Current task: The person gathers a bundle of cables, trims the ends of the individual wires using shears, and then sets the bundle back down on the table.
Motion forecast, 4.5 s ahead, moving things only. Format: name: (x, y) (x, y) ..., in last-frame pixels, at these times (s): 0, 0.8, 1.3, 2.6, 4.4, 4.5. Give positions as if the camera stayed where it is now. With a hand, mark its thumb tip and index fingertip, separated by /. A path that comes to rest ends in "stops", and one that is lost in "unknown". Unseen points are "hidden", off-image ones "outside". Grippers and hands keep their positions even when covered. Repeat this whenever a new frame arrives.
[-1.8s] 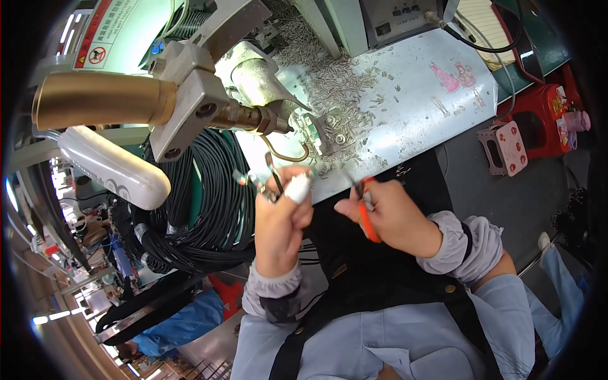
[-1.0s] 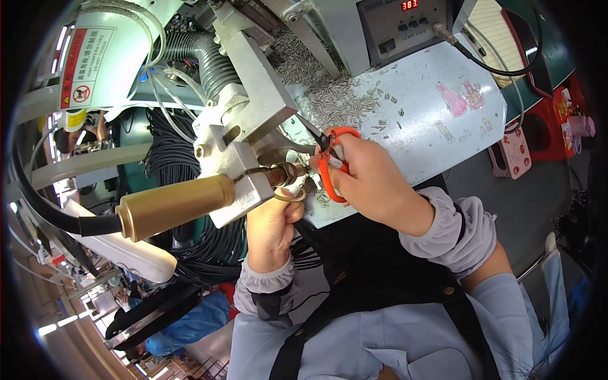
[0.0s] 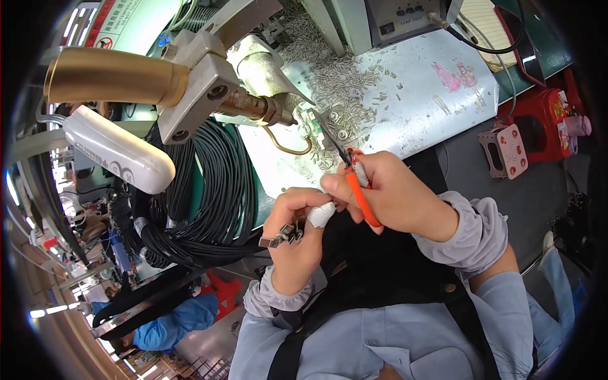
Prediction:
orange-handled shears: (353, 179) (370, 225) (367, 210) (334, 118) (361, 220) (363, 217)
bundle of black cables with metal connectors: (295, 231) (286, 215) (285, 228) (295, 193) (298, 224) (303, 229)
left hand: (329, 205)/(320, 196) (328, 213)/(321, 197) (320, 209)/(311, 198) (292, 147)/(297, 137) (328, 211)/(322, 200) (329, 212)/(323, 201)
right hand: (334, 195)/(349, 198) (357, 200)/(342, 192) (346, 216)/(359, 203) (324, 131)/(330, 132) (348, 207)/(347, 198) (347, 207)/(346, 199)

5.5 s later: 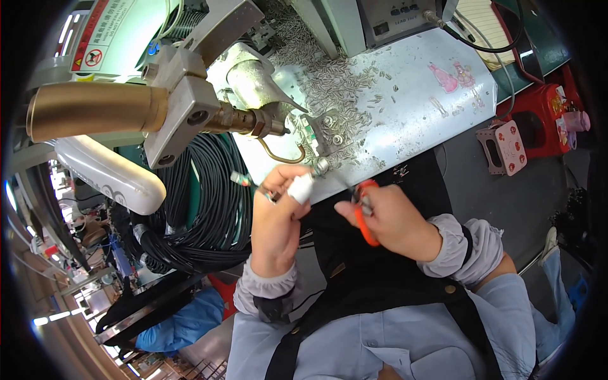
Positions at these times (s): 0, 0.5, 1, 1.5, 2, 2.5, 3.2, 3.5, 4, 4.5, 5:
orange-handled shears: (361, 204) (325, 120) (325, 126) (395, 160) (356, 208) (362, 191) (360, 211) (365, 222) (378, 204) (362, 211) (323, 122)
bundle of black cables with metal connectors: (273, 196) (291, 198) (292, 202) (269, 208) (315, 231) (289, 241) (299, 232) (303, 238) (289, 234) (279, 217) (292, 200)
left hand: (305, 185)/(304, 175) (292, 148)/(293, 140) (290, 154)/(288, 147) (300, 184)/(304, 177) (348, 227)/(339, 199) (329, 218)/(325, 211) (319, 214)/(290, 184) (323, 218)/(317, 201) (326, 210)/(322, 200) (317, 193)/(311, 182) (291, 150)/(290, 142)
right hand: (340, 212)/(360, 205) (316, 129)/(324, 132) (323, 136)/(323, 135) (369, 141)/(374, 133) (352, 214)/(345, 202) (340, 214)/(348, 227) (346, 206)/(330, 195) (347, 206)/(343, 203) (342, 210)/(345, 203) (344, 218)/(363, 211) (319, 130)/(327, 133)

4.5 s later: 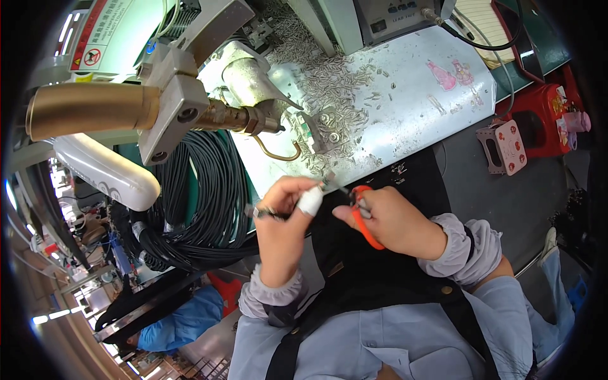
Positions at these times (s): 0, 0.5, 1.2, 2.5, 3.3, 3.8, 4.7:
orange-handled shears: (359, 209) (320, 120) (328, 130) (362, 212) (366, 189) (361, 218) (371, 189)
bundle of black cables with metal connectors: (275, 215) (289, 198) (285, 203) (314, 226) (298, 227) (320, 215) (306, 230)
left hand: (314, 191)/(308, 180) (288, 148)/(287, 140) (286, 155)/(290, 152) (318, 212)/(312, 202) (326, 214)/(322, 199) (318, 218)/(317, 202) (325, 217)/(304, 201)
right hand: (341, 216)/(360, 209) (316, 128)/(324, 131) (317, 139)/(323, 141) (338, 200)/(349, 202) (337, 197)/(343, 220) (345, 207)/(340, 198) (336, 208)/(336, 204)

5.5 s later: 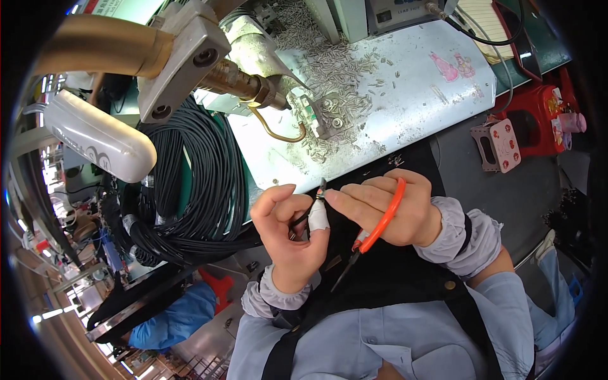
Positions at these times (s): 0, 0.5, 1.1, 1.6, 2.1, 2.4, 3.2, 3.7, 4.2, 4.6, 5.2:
orange-handled shears: (374, 231) (372, 230) (375, 181) (373, 202) (355, 213) (365, 194) (325, 108) (347, 119) (340, 192) (364, 173) (361, 216)
bundle of black cables with metal connectors: (299, 220) (302, 223) (310, 220) (298, 220) (293, 224) (299, 215) (287, 199) (284, 182) (322, 211) (307, 205) (298, 209)
left hand: (319, 215)/(283, 190) (325, 214)/(288, 183) (326, 212)/(311, 200) (328, 206)/(320, 190) (322, 210)/(315, 195) (299, 174)/(299, 162) (284, 138)/(281, 128) (286, 138)/(293, 131) (286, 172)/(332, 167) (327, 201)/(319, 187) (315, 205)/(312, 194)
right hand: (353, 207)/(336, 190) (351, 205)/(333, 191) (340, 203)/(338, 203) (348, 194)/(348, 188) (335, 227)/(357, 207) (345, 198)/(360, 194) (312, 113)/(324, 120) (326, 127)/(335, 129) (341, 188)/(337, 173) (344, 179)/(351, 188) (360, 201)/(338, 184)

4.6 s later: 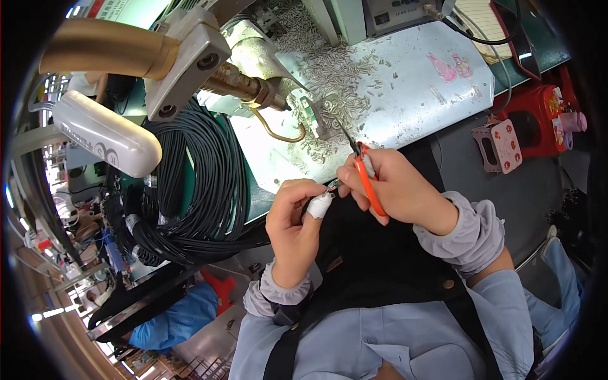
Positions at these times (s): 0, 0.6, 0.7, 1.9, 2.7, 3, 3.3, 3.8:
orange-handled shears: (365, 173) (362, 215) (366, 219) (355, 201) (327, 112) (331, 111) (361, 146) (432, 149)
bundle of black cables with metal connectors: (309, 205) (300, 208) (301, 208) (307, 199) (290, 204) (290, 198) (309, 165) (225, 248)
left hand: (328, 200)/(321, 186) (317, 204)/(313, 194) (318, 206)/(315, 192) (307, 178)/(303, 164) (290, 136)/(288, 133) (290, 141)/(290, 137) (304, 175)/(304, 159) (281, 188)/(236, 167)
right hand: (345, 178)/(353, 188) (361, 200)/(339, 183) (360, 198)/(339, 184) (341, 207)/(358, 202) (322, 119)/(323, 120) (322, 119)/(325, 123) (336, 147)/(342, 152) (401, 135)/(405, 155)

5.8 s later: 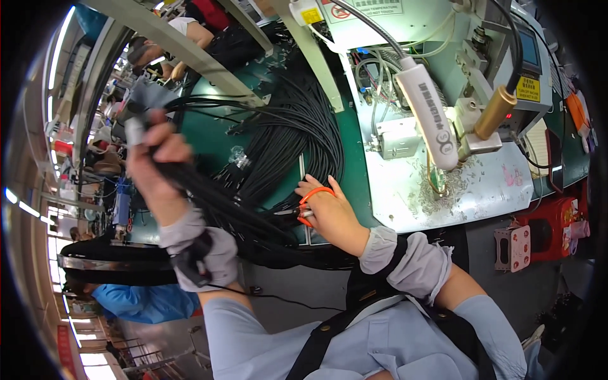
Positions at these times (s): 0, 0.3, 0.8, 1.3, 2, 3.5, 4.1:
orange-handled shears: (308, 209) (320, 204) (311, 273) (322, 258) (325, 247) (329, 236) (339, 258)
bundle of black cables with metal connectors: (214, 198) (206, 224) (239, 246) (261, 224) (269, 211) (290, 210) (294, 250)
left hand: (133, 130)/(159, 105) (122, 174)/(129, 169) (163, 205)/(172, 198) (195, 193)/(207, 172) (256, 216)/(256, 183) (269, 260)/(287, 243) (268, 256)/(276, 242)
right hand: (308, 212)/(299, 196) (295, 212)/(290, 200) (294, 285)/(311, 274) (301, 264)/(296, 250) (300, 246)/(297, 248) (307, 231)/(308, 237) (321, 261)/(320, 255)

